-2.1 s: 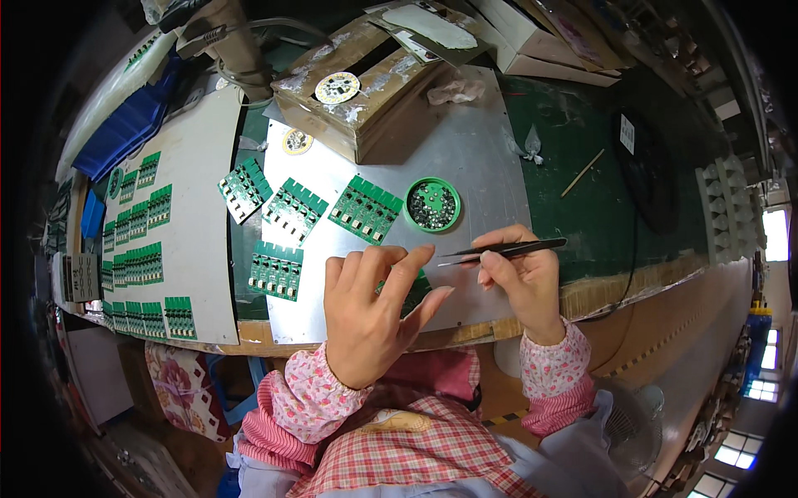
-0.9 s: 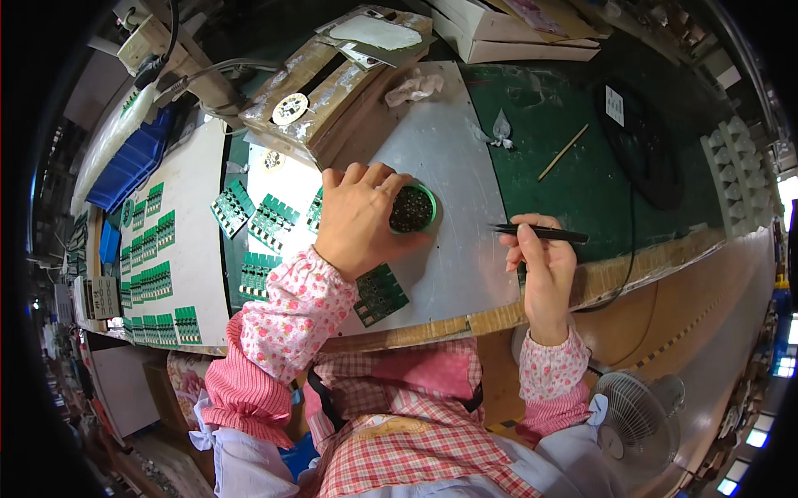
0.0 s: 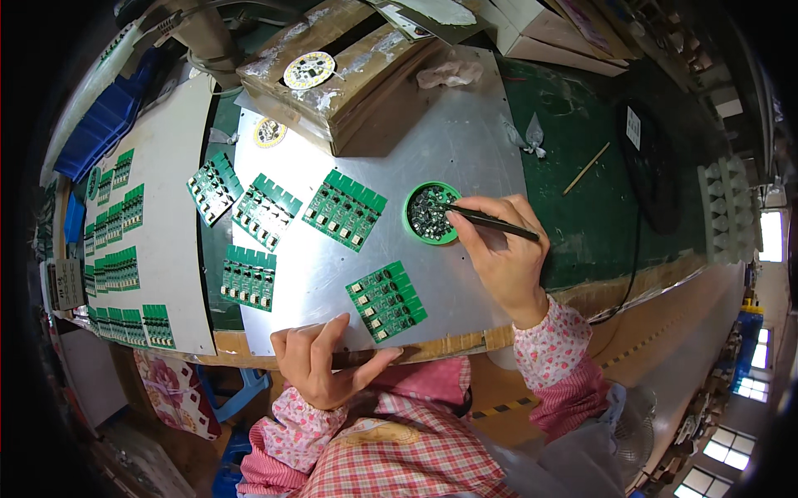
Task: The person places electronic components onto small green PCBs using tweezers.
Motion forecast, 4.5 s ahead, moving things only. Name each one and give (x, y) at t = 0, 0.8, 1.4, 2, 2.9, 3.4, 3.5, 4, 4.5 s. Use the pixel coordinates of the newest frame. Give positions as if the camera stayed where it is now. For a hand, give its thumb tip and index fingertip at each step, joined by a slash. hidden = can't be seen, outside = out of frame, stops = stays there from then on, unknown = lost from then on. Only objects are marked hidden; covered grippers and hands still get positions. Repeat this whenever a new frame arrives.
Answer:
black tweezers: (491, 222) (498, 231) (477, 275) (457, 285) (449, 285) (459, 282) (472, 276) (498, 220) (494, 218)
left hand: (392, 348)/(338, 314) (398, 343)/(338, 281) (393, 339)/(356, 276) stops
right hand: (453, 218)/(464, 204) (458, 223)/(470, 210) (445, 273)/(449, 258) (418, 291)/(416, 275) (421, 297)/(406, 291) (423, 289)/(419, 273) (432, 284)/(431, 264) (459, 217)/(467, 204) (456, 217)/(460, 204)

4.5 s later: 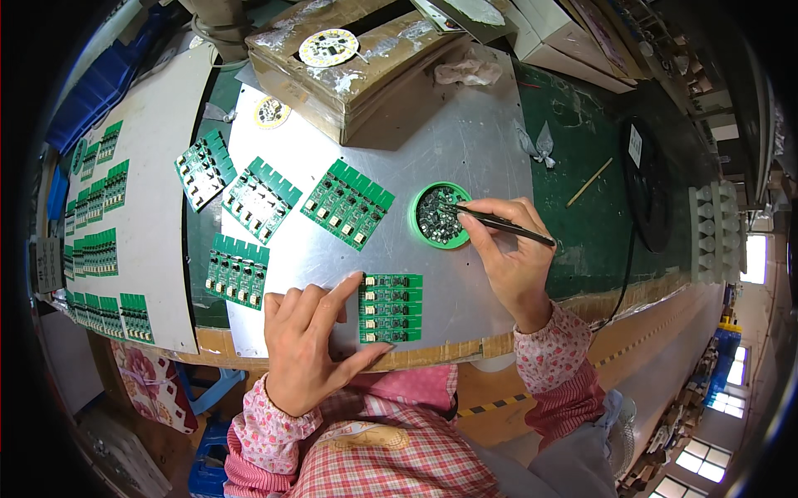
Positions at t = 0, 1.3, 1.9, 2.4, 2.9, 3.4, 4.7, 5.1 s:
black tweezers: (501, 224) (514, 252) (457, 306) (456, 307) (466, 300) (504, 227) (509, 293) (502, 293)
right hand: (462, 220)/(468, 207) (468, 245)/(476, 230) (417, 309)/(415, 294) (417, 310)/(410, 301) (430, 299)/(430, 287) (462, 222)/(470, 209) (475, 285)/(483, 270) (467, 290)/(476, 273)

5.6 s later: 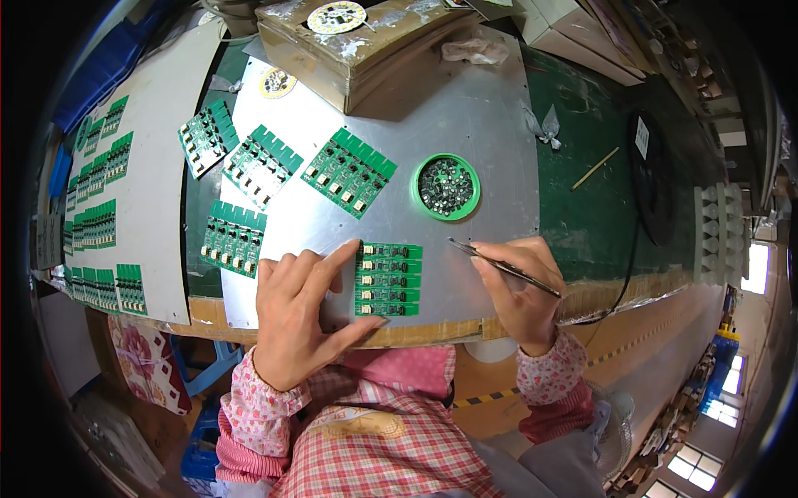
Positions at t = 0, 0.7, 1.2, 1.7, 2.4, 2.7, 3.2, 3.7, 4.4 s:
black tweezers: (505, 268) (503, 265) (469, 285) (453, 295) (451, 294) (473, 283) (507, 203) (503, 204) (486, 284)
tiny black electronic component: (450, 239) (450, 235) (401, 266) hidden hidden hidden hidden hidden hidden
right hand: (474, 263)/(481, 247) (473, 260)/(482, 242) (433, 285)/(435, 270) (419, 298)/(413, 288) (416, 298)/(409, 287) (434, 282)/(433, 269) (465, 196)/(475, 184) (463, 197)/(472, 183) (458, 276)/(464, 263)

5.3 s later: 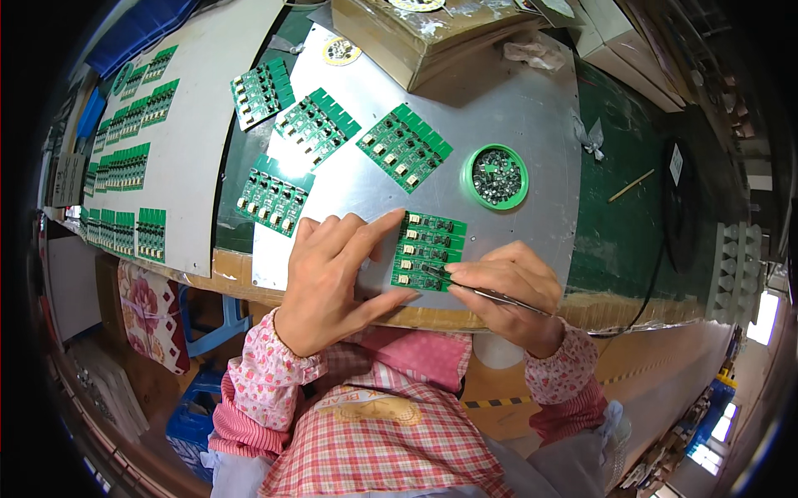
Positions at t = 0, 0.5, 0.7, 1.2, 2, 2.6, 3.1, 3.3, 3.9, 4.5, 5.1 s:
black tweezers: (490, 294) (485, 293) (484, 293) (494, 293) (520, 299) (537, 292) (534, 253) (557, 222) (550, 208) (546, 207) (488, 307)
right hand: (454, 290)/(456, 278) (453, 295)/(450, 283) (452, 296)/(451, 282) (461, 292)/(461, 280) (509, 282)/(505, 272) (503, 285)/(520, 269) (523, 228)/(525, 212) (516, 208)/(527, 196) (513, 195)/(525, 184) (511, 196)/(522, 183) (457, 303)/(459, 293)

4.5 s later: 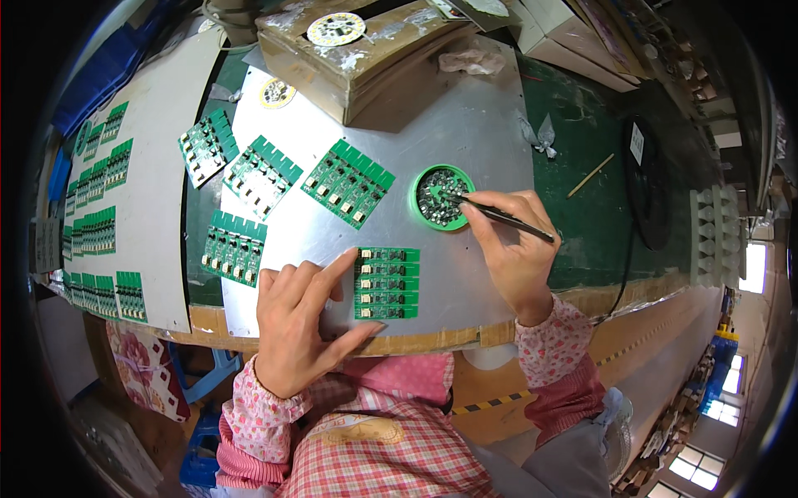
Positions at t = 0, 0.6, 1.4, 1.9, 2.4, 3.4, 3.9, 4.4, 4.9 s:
black tweezers: (503, 217) (455, 325) (445, 325) (455, 325) (494, 282) (503, 266) (510, 251) (509, 239) (522, 238)
green PCB panel: (387, 283) (385, 283) (386, 282) (386, 282) (388, 283) (394, 314) (396, 327) (386, 326) (247, 293)
left hand: (372, 326)/(354, 249) (368, 329)/(349, 253) (370, 329)/(351, 252) (369, 329)/(352, 252) (372, 326)/(357, 238) (372, 345)/(362, 275) (377, 348)/(370, 285) (376, 347)/(358, 286) (278, 305)/(213, 260)
right hand: (465, 211)/(474, 197) (426, 325)/(424, 317) (422, 331)/(411, 321) (422, 327)/(417, 319) (452, 283)/(463, 265) (461, 260)/(474, 244) (473, 244)/(483, 230) (475, 232)/(481, 221) (494, 230)/(499, 219)

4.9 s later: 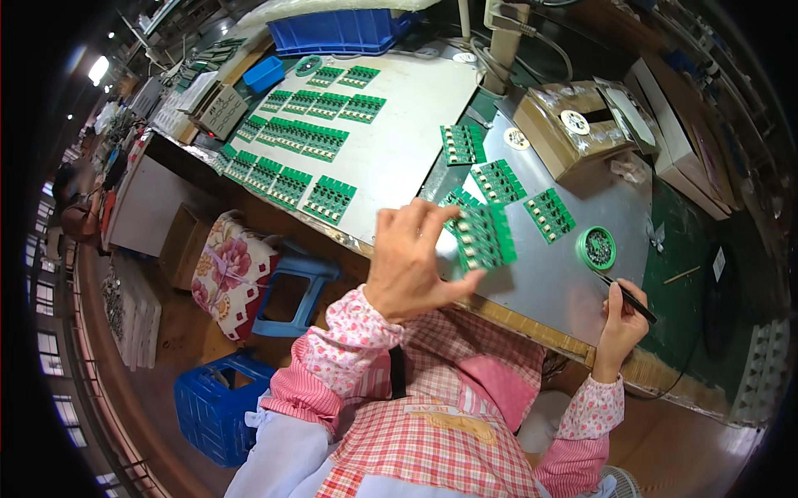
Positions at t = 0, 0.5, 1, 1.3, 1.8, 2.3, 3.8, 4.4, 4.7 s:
black tweezers: (628, 298) (626, 297) (625, 301) (625, 301) (625, 304) (629, 303) (617, 313) (612, 318) (609, 322)
green PCB panel: (483, 238) (371, 151) (366, 146) stops
green PCB panel: (459, 203) (459, 203) (459, 203) (459, 203) (459, 203) (483, 249) (553, 292) stops
left hand: (469, 269)/(455, 210) (380, 166)/(338, 149) (378, 160)/(333, 158) (386, 161)/(337, 147) (465, 242)/(422, 201) (469, 281)/(443, 228) (512, 330)/(525, 269) stops
right hand: (613, 286)/(617, 281) (608, 286)/(612, 281) (607, 289)/(611, 284) (605, 288)/(610, 283) (605, 291)/(612, 286) (612, 290)/(617, 285) (599, 302)/(611, 294) (591, 306)/(604, 296) (586, 308)/(601, 298)

